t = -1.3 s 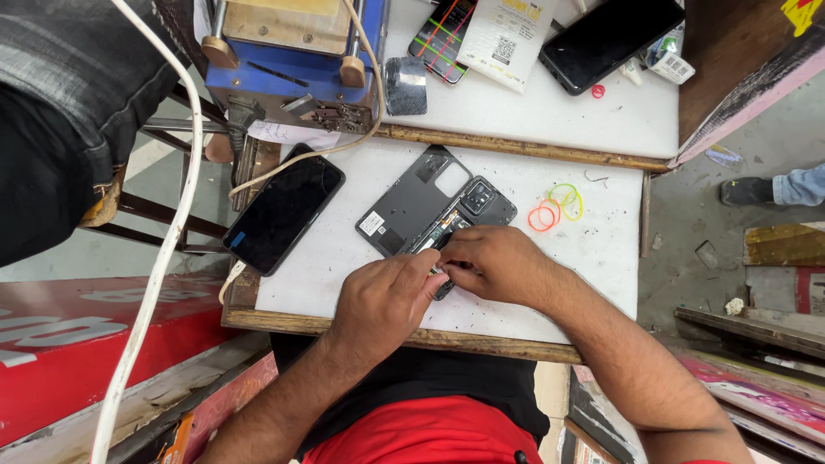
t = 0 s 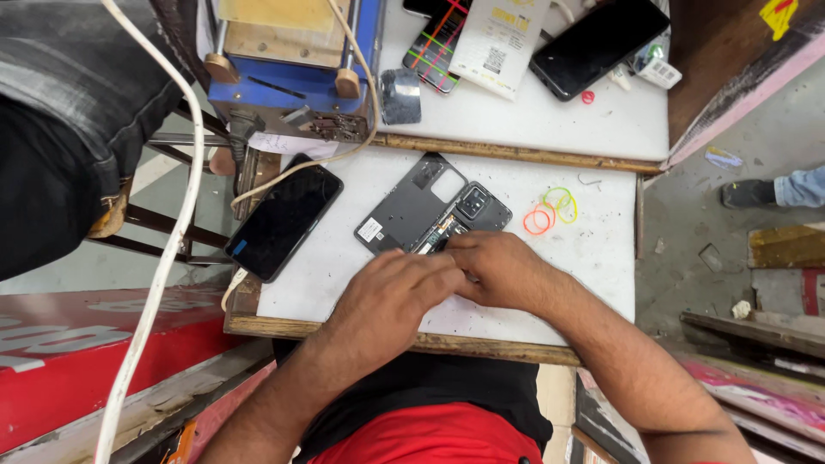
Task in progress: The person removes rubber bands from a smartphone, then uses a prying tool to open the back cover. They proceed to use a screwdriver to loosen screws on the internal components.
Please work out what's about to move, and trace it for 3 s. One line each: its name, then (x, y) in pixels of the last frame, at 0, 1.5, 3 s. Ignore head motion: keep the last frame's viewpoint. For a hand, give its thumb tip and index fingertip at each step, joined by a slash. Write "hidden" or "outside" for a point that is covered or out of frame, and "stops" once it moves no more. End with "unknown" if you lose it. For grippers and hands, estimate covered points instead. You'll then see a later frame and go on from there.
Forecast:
left hand: (437, 292)/(447, 275) (414, 290)/(391, 262) (422, 285)/(406, 255)
right hand: (450, 285)/(449, 268) (432, 254)/(430, 240) (436, 307)/(419, 247)

